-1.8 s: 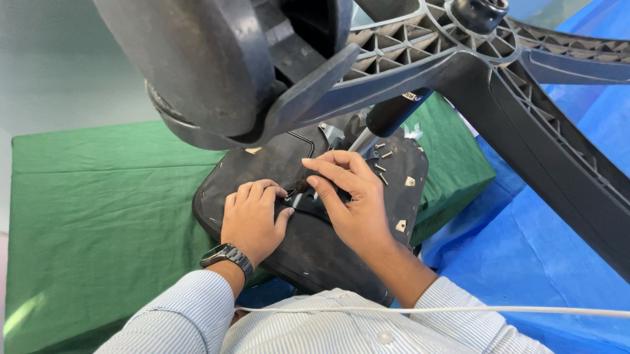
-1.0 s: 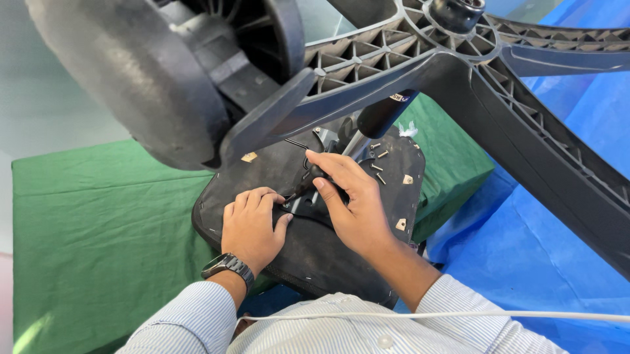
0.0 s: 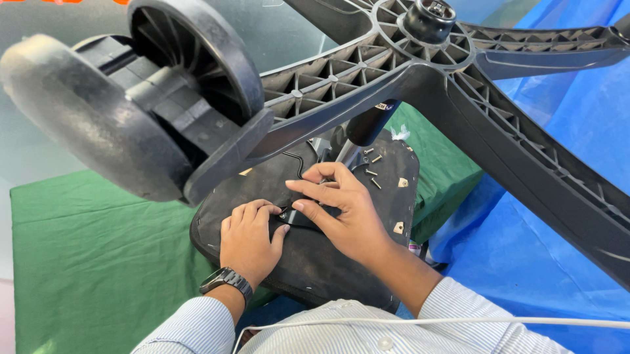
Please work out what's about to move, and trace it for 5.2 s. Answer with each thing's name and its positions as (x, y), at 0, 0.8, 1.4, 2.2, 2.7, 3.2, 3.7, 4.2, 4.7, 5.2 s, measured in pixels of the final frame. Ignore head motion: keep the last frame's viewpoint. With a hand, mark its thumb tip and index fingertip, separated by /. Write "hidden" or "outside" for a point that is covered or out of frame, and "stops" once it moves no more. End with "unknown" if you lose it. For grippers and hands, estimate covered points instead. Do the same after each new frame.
right hand: (300, 207)/(291, 184) (306, 202)/(293, 180) (300, 207)/(289, 182) (293, 203)/(281, 180) (294, 202)/(285, 178) (294, 201)/(288, 179) (299, 200)/(286, 170) (307, 200)/(294, 167) (303, 199)/(289, 172) (301, 203)/(289, 175)

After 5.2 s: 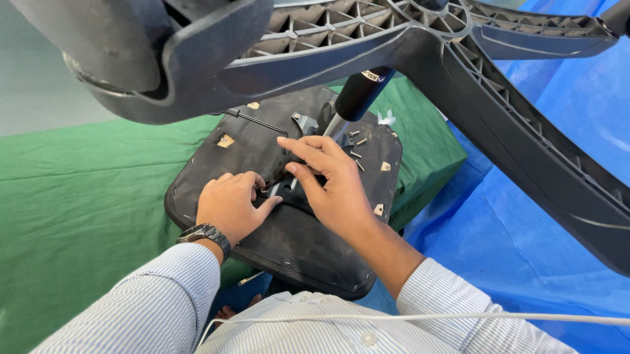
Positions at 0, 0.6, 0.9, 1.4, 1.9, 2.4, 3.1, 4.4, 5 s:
black-handled screwdriver: (282, 165) (283, 173) (292, 171) (293, 173) (295, 171) (287, 175) (291, 167) (290, 174) (287, 176)
right hand: (291, 169)/(281, 139) (292, 176)/(283, 150) (306, 174)/(296, 141) (302, 174)/(294, 147) (304, 172)/(299, 144) (293, 179)/(287, 151) (299, 172)/(299, 127) (301, 177)/(296, 145) (295, 176)/(293, 143)

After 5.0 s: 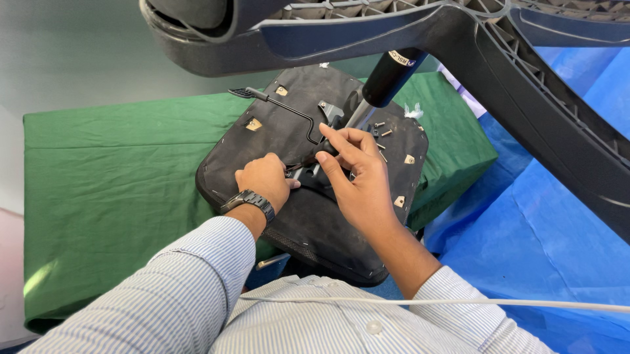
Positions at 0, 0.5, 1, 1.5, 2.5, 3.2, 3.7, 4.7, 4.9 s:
right hand: (321, 157)/(321, 125) (327, 154)/(325, 124) (326, 154)/(323, 129) (326, 152)/(325, 128) (327, 152)/(326, 130) (333, 151)/(326, 125) (331, 152)/(325, 126) (317, 145)/(314, 123) (320, 141)/(314, 117)

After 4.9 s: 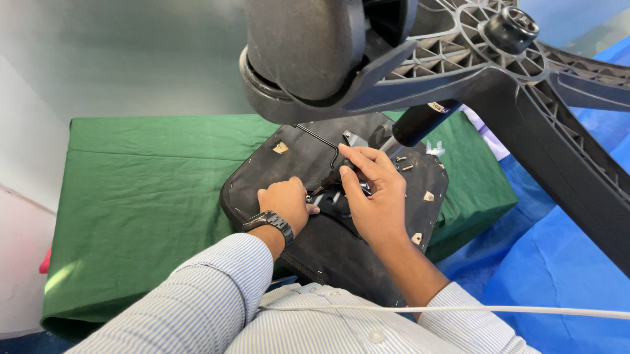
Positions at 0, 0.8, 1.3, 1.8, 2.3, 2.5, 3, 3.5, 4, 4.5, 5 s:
right hand: (344, 170)/(341, 146) (345, 173)/(348, 148) (355, 174)/(352, 152) (357, 174)/(353, 153) (354, 177)/(353, 156) (358, 177)/(358, 152) (352, 181)/(349, 160) (352, 183)/(350, 162) (348, 183)/(347, 163) (347, 182)/(348, 159) (354, 180)/(354, 156)

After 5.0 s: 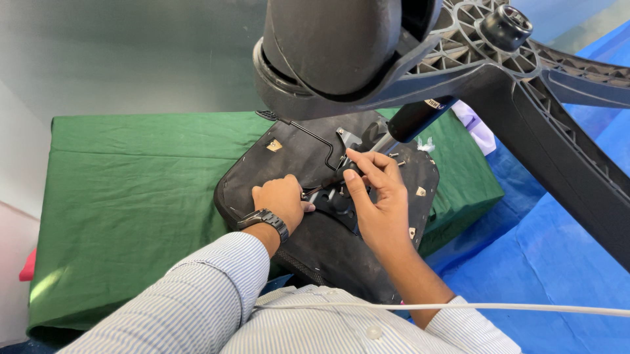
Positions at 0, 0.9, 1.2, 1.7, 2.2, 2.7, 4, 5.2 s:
black-handled screwdriver: (336, 177) (338, 177) (335, 179) (332, 183) (333, 181) (333, 182) (343, 175) (357, 179)
right hand: (349, 177)/(350, 153) (356, 174)/(352, 153) (349, 174)/(349, 153) (343, 179)/(343, 158) (346, 178)/(346, 159) (345, 181)/(347, 159) (354, 175)/(354, 153) (360, 181)/(368, 158)

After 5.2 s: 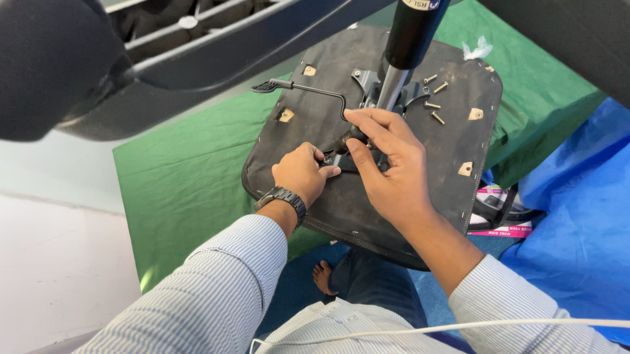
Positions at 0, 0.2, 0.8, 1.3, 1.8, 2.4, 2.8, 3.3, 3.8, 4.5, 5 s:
right hand: (351, 142)/(348, 113) (341, 149)/(343, 122) (340, 145)/(340, 119) (337, 153)/(342, 122) (333, 155)/(338, 128) (350, 149)/(350, 121) (349, 148)/(350, 122) (360, 148)/(357, 118) (360, 143)/(357, 113) (348, 150)/(352, 122) (348, 147)/(350, 118)

